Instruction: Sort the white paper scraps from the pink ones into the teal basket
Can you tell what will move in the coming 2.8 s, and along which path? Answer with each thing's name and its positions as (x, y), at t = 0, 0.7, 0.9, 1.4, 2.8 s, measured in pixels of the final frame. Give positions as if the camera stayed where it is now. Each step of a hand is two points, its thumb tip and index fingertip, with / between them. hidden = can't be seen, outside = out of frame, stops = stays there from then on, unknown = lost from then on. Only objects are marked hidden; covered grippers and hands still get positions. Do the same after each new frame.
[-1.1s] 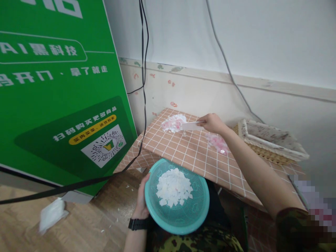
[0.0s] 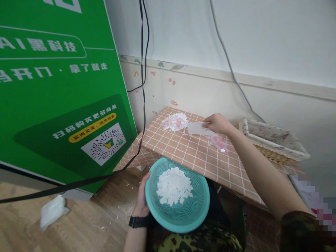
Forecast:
white scraper card: (197, 129) (194, 128) (195, 129) (195, 135) (224, 130)
right hand: (205, 125)/(202, 125) (201, 125)/(198, 125) (201, 127)/(198, 127) (201, 135)/(198, 137) (230, 130)/(228, 128)

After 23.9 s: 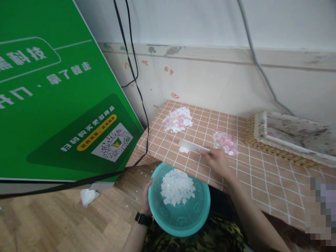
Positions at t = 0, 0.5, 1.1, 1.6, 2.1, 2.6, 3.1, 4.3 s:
white scraper card: (194, 148) (195, 143) (197, 163) (186, 155) (196, 156) (191, 165) (193, 151) (201, 156)
small bunch of white paper scraps: (184, 148) (184, 150) (184, 166) (180, 189) (180, 223) (180, 223) (182, 192) (180, 203)
right hand: (201, 152)/(205, 159) (202, 149)/(201, 152) (207, 167)/(205, 167) (196, 160)/(198, 164) (204, 164)/(210, 171) (199, 172)/(201, 175) (200, 157)/(201, 159) (208, 161)/(214, 168)

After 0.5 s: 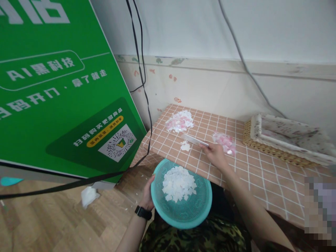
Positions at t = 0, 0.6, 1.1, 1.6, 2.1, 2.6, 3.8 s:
white scraper card: (196, 141) (197, 158) (188, 151) (197, 152) (192, 159) (194, 148) (201, 151)
small bunch of white paper scraps: (185, 146) (185, 157) (181, 172) (181, 188) (181, 188) (183, 171) (181, 178)
right hand: (202, 145)/(201, 149) (207, 161)/(205, 163) (196, 154)/(198, 159) (204, 158)/(209, 166) (199, 165)/(201, 169) (200, 153)/(201, 156) (207, 156)/(213, 163)

